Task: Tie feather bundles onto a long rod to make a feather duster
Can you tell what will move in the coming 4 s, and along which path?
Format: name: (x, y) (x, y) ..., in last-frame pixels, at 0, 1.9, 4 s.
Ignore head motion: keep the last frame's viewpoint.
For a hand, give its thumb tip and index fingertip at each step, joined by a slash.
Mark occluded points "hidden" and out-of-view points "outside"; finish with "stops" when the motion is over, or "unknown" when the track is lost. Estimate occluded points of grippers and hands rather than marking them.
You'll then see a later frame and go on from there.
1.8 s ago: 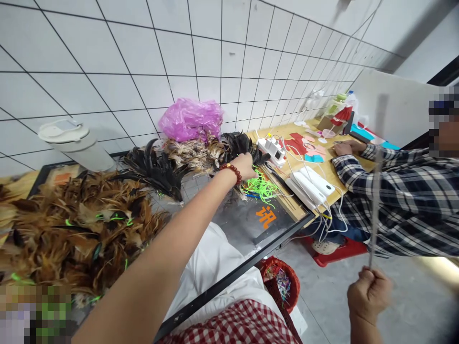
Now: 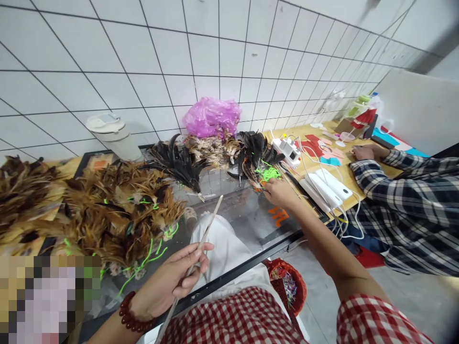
long thin rod: (192, 263) (69, 203) (235, 247)
black feather bundle: hidden (201, 172) (186, 171)
left hand: (203, 251)/(211, 248) outside (201, 189)/(202, 189)
right hand: (266, 192)/(267, 191) (208, 193)/(220, 194) (296, 198)/(294, 199)

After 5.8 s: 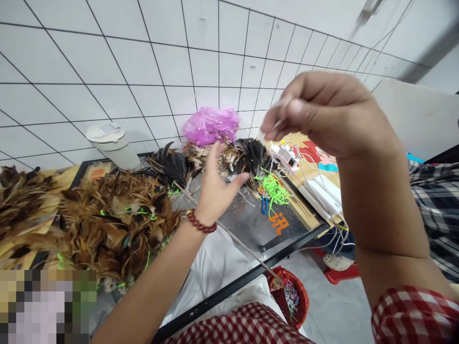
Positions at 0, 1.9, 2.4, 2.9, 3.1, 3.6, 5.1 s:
red and white plastic strings: (271, 134) (61, 204) (201, 209) (327, 22) (313, 44) (259, 108) hidden
right hand: (283, 104)/(276, 116) (388, 164)/(385, 184) (159, 178)/(187, 158) (340, 55)/(342, 53) (321, 71)/(315, 65) (266, 109)/(272, 109) outside

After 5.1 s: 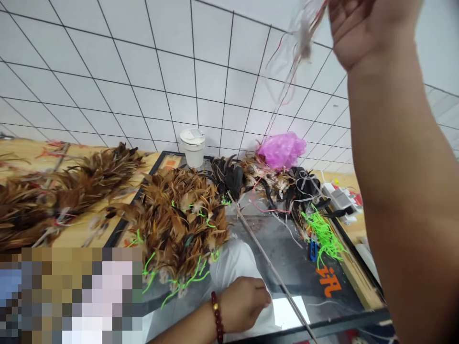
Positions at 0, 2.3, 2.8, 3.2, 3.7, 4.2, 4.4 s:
long thin rod: (271, 265) (271, 265) (271, 265) (271, 265) (280, 265) (278, 237) (278, 237)
pink plastic bag: (281, 150) (281, 150) (281, 150) (281, 150) (281, 150) (306, 176) (297, 157)
white plastic string: (287, 86) (256, 211) outside outside (256, 320) hidden hidden
small pale feather tuft: (305, 40) (270, 241) stops

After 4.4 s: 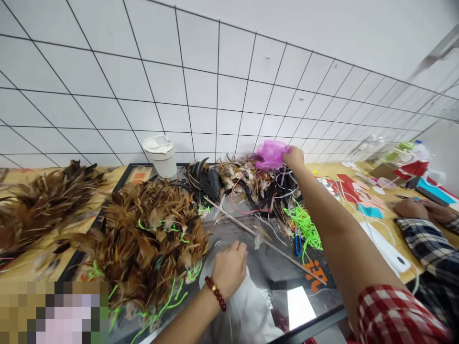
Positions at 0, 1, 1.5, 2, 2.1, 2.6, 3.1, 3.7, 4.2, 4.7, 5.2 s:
long thin rod: (262, 239) (262, 239) (262, 239) (262, 239) (262, 239) (267, 229) (246, 274) (254, 261) (252, 301) (256, 294) (245, 300)
pink plastic bag: (272, 155) (245, 155) stops
white plastic string: hidden hidden (239, 335) outside outside (230, 331) (233, 302) (248, 331) (224, 258) (247, 309) (253, 324)
small pale feather tuft: (258, 238) (258, 238) (255, 206) (252, 176) hidden hidden hidden hidden hidden hidden hidden
left hand: (245, 253)/(245, 255) (249, 247)/(246, 251) (213, 272)/(219, 253) (213, 329)/(214, 292) (210, 320)/(210, 292) (217, 320)/(212, 282) (225, 285)/(219, 261) (249, 277)/(247, 286) (217, 245)/(224, 244) (235, 245)/(237, 243) (229, 230)/(232, 240)
right hand: (284, 155)/(283, 153) (245, 174)/(245, 171) unknown

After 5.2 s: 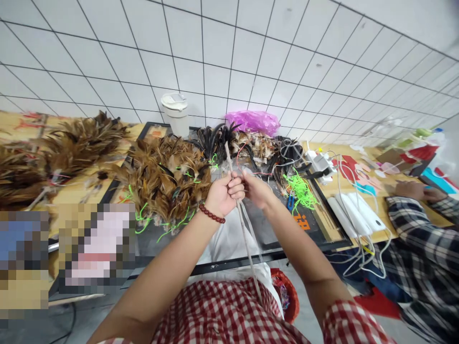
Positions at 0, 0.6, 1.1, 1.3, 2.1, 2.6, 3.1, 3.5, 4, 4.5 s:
long thin rod: (241, 215) (242, 232) (192, 201) (204, 221) (181, 223) (192, 227) (144, 225) (167, 233) (186, 233) (171, 254)
black feather bundle: hidden hidden hidden hidden hidden hidden (178, 113) (203, 140) hidden hidden
black feather bundle with green tie: hidden hidden hidden hidden hidden hidden (212, 144) (220, 147) (230, 148) (228, 153)
white plastic string: (245, 234) (245, 208) (277, 220) (266, 186) (239, 211) hidden hidden hidden (240, 208) (245, 210)
left hand: (233, 172)/(235, 176) (239, 168)/(244, 170) (197, 123)/(206, 121) (208, 144)/(209, 139) (217, 165)/(213, 166) (214, 157)/(216, 169) (175, 129)/(179, 140) (200, 155)/(202, 164) (216, 162)/(213, 165) (222, 167)/(217, 174)
right hand: (242, 170)/(236, 181) (250, 156)/(250, 159) (245, 162)/(247, 164) (226, 160)/(230, 164) (213, 166)/(219, 175) (206, 173)/(209, 181) (230, 160)/(229, 162) (213, 163)/(220, 167) (220, 169)/(223, 173) (217, 175)/(224, 173)

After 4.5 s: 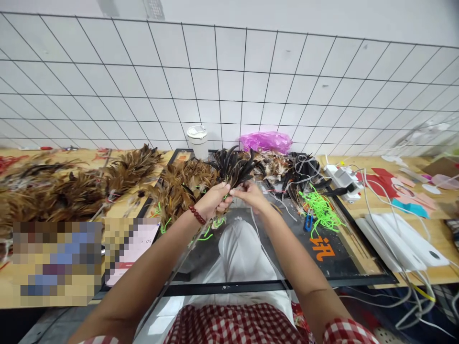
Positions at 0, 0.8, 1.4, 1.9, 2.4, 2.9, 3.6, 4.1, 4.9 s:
long thin rod: (183, 263) (191, 267) (201, 266) (202, 266) (199, 261) (210, 240) (218, 245) (217, 249) (196, 255)
black feather bundle with green tie: (240, 172) (244, 177) (247, 178) (245, 179) (250, 176) (262, 178) (255, 175) stops
white plastic string: (256, 227) (259, 238) (260, 242) (261, 242) (266, 239) (277, 243) (272, 236) (267, 239) (274, 244)
left hand: (234, 185)/(230, 192) (239, 196)/(235, 202) (240, 197)/(238, 203) (237, 195)/(236, 204) (240, 197)/(241, 206) (231, 187)/(234, 193) (243, 195)/(246, 203) (246, 196)/(242, 201) (237, 193)/(231, 196)
right hand: (229, 192)/(237, 191) (231, 188)/(242, 195) (234, 188)/(244, 196) (230, 191)/(240, 198) (240, 187)/(249, 191) (253, 187)/(260, 189) (244, 183)/(252, 189) (239, 189)/(244, 194) (239, 205)/(237, 196)

